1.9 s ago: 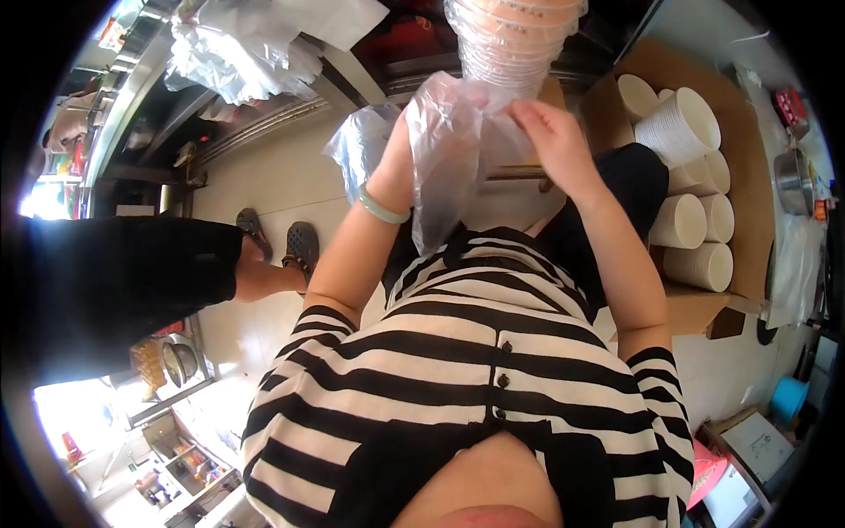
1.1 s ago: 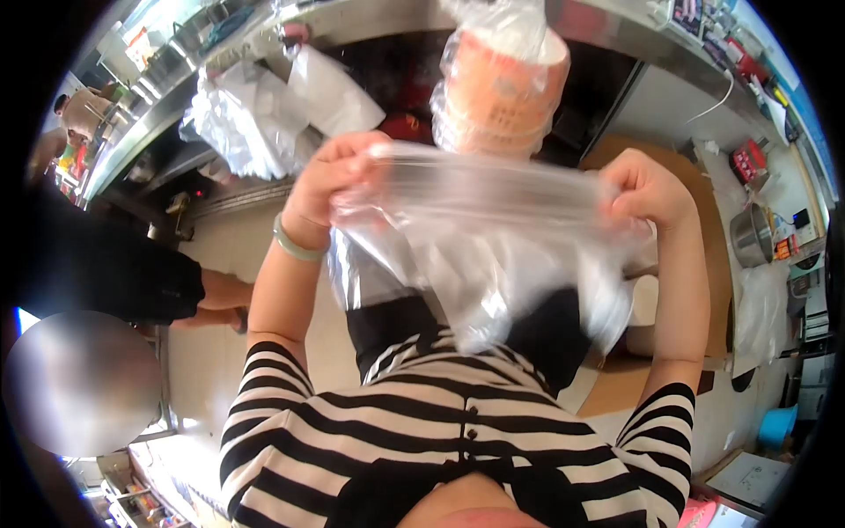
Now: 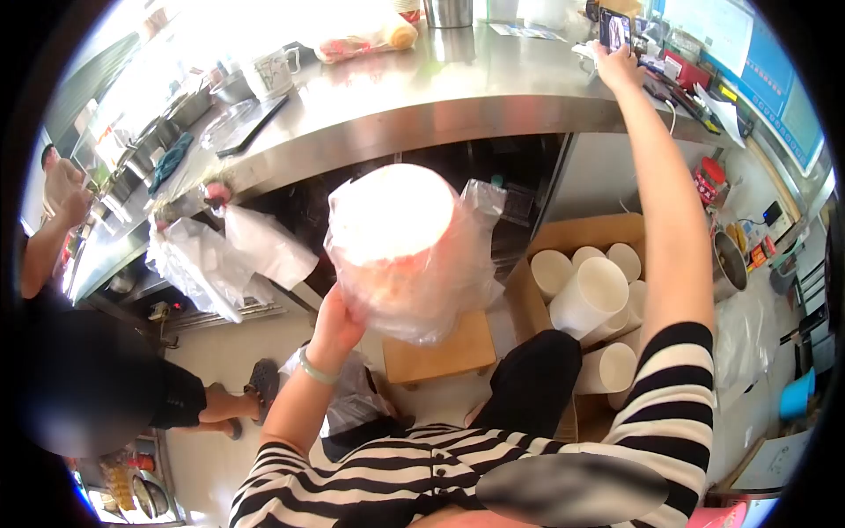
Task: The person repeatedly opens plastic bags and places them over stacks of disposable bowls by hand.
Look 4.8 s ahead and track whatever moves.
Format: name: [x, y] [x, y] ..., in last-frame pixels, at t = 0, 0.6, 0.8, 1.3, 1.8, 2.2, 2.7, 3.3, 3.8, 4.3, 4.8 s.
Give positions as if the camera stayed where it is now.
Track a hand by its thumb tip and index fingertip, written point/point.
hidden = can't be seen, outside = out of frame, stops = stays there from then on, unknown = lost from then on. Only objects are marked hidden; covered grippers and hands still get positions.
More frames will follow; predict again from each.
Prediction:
clear plastic bag: [412, 257] [415, 279] [425, 277] [436, 257] [424, 262] [414, 266] [401, 271] [397, 277] [413, 233] [445, 228] [448, 222]
orange paper bowl: [599, 286] [599, 286] [599, 286] [599, 286] [599, 286] [599, 286] [599, 286] [599, 286] [599, 286] [603, 305] [633, 238]
right hand: [595, 43]/[627, 46] [581, 5]/[629, 23] [578, 9]/[620, 27] [554, 36]/[574, 13] [618, 53]/[629, 45] [645, 30]/[645, 39] [633, 32]/[639, 41] [621, 35]/[627, 44] [592, 284]/[600, 273] [594, 338]/[594, 329] [636, 282]/[644, 272]

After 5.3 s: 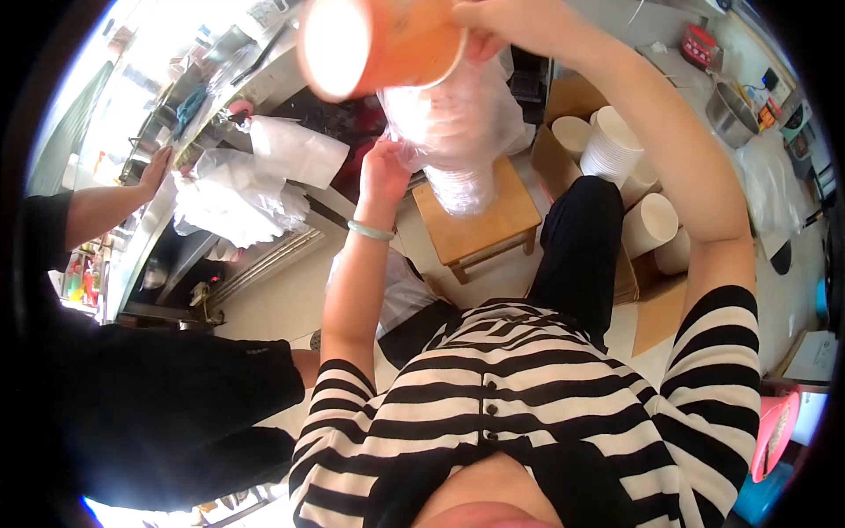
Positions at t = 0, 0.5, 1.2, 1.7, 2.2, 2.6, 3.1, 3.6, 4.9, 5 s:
clear plastic bag: [449, 112] [406, 95] hidden hidden [432, 71] [408, 31] stops
clear plastic bag: [400, 290] [400, 290] [400, 290] [400, 290] [400, 290] [375, 282] [387, 268] [417, 241] [456, 233] [429, 278]
orange paper bowl: [380, 42] [425, 51] [421, 58] stops
left hand: [393, 142]/[405, 125] [323, 63]/[342, 22] unknown
right hand: [446, 12]/outside [475, 66]/[462, 50] unknown

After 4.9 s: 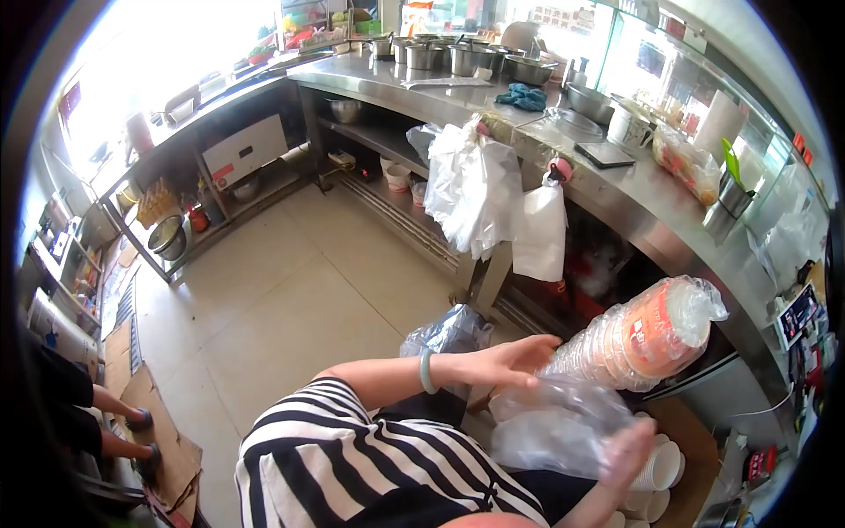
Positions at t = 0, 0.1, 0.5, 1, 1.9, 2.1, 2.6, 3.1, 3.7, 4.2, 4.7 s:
clear plastic bag: [561, 425] [523, 426] [599, 407] [669, 324] [645, 335] stops
orange paper bowl: [664, 466] [664, 466] [664, 466] [664, 466] [664, 466] [664, 466] [664, 466] hidden hidden hidden [712, 425]
left hand: [544, 374]/[561, 353] [554, 406]/[581, 354] [542, 335]/[552, 342] [616, 289]/[627, 289] [539, 439]/[535, 440] [547, 433]/[543, 433] [583, 446]/[585, 448] [437, 355]/[584, 432] [503, 475]/outside [471, 460]/[547, 524] [549, 314]/[584, 348]
right hand: [646, 428]/[627, 442] [575, 421]/[565, 429] [686, 428]/[670, 435] [689, 373]/[690, 363] [800, 324]/[809, 321] [803, 320]/[805, 319] [813, 345]/[812, 340] [634, 477]/[643, 481] [638, 479]/[644, 477] [643, 484]/[645, 480] [693, 478]/[696, 480]

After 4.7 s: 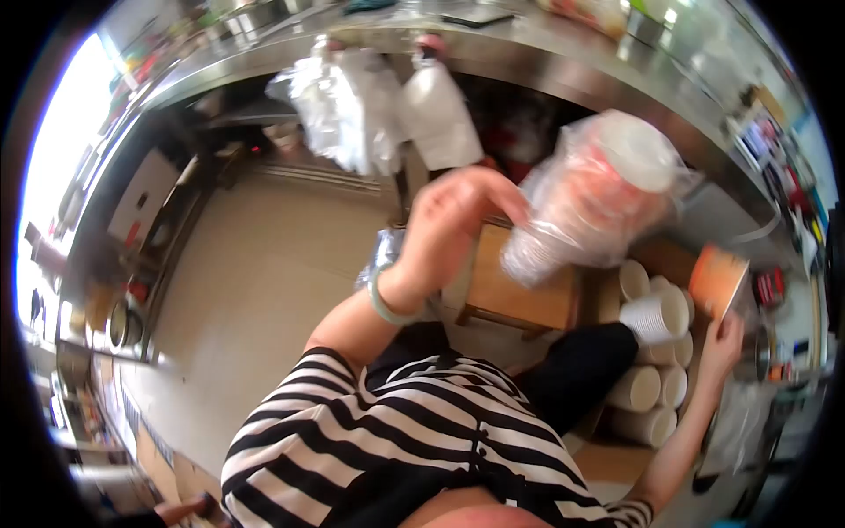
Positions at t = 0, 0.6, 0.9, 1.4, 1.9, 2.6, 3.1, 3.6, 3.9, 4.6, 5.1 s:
clear plastic bag: [607, 185] [590, 230] [597, 243] [643, 210] [683, 173] [641, 189] [644, 187] [659, 178] stops
clear plastic bag: [385, 257] [385, 257] [385, 257] [385, 257] [385, 257] [385, 257] [385, 257] [385, 257] [415, 277] [420, 279] [442, 296]
orange paper bowl: [717, 280] [646, 176] [668, 224] [652, 188] stops
left hand: [475, 210]/[542, 236] [533, 210]/[544, 208] [534, 199]/[543, 202] [667, 158]/[692, 149] [695, 209]/[718, 142] [680, 166]/[672, 163] [677, 156]/[682, 155] [497, 145]/[493, 125] [380, 259]/[379, 263] [373, 272]/[376, 276] [461, 244]/[454, 223]
right hand: [714, 339]/[718, 340] [683, 209]/[681, 162] [667, 223]/[661, 215] [660, 211]/[655, 198] [721, 164]/[715, 152] [757, 501]/[741, 507] outside [464, 295]/[462, 284] [456, 285]/[458, 295] [464, 284]/[460, 289] [473, 285]/[466, 286]

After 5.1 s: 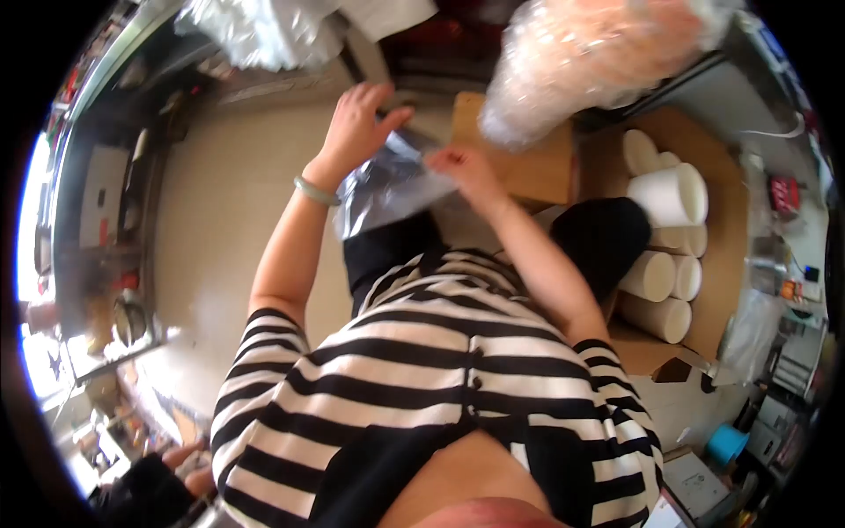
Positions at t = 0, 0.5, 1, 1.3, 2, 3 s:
clear plastic bag: [393, 182] [468, 182] [484, 185] [570, 185] hidden [604, 45]
left hand: [404, 113]/[390, 90] [482, 135]/[493, 150] [487, 162]/[493, 158] [482, 138]/[493, 145] outside [492, 19]/[514, 19]
right hand: [433, 159]/[426, 162] [516, 175]/[512, 183] [520, 177]/[507, 176] [666, 182]/[664, 184] [791, 182]/[759, 170] [678, 203]/[682, 200]

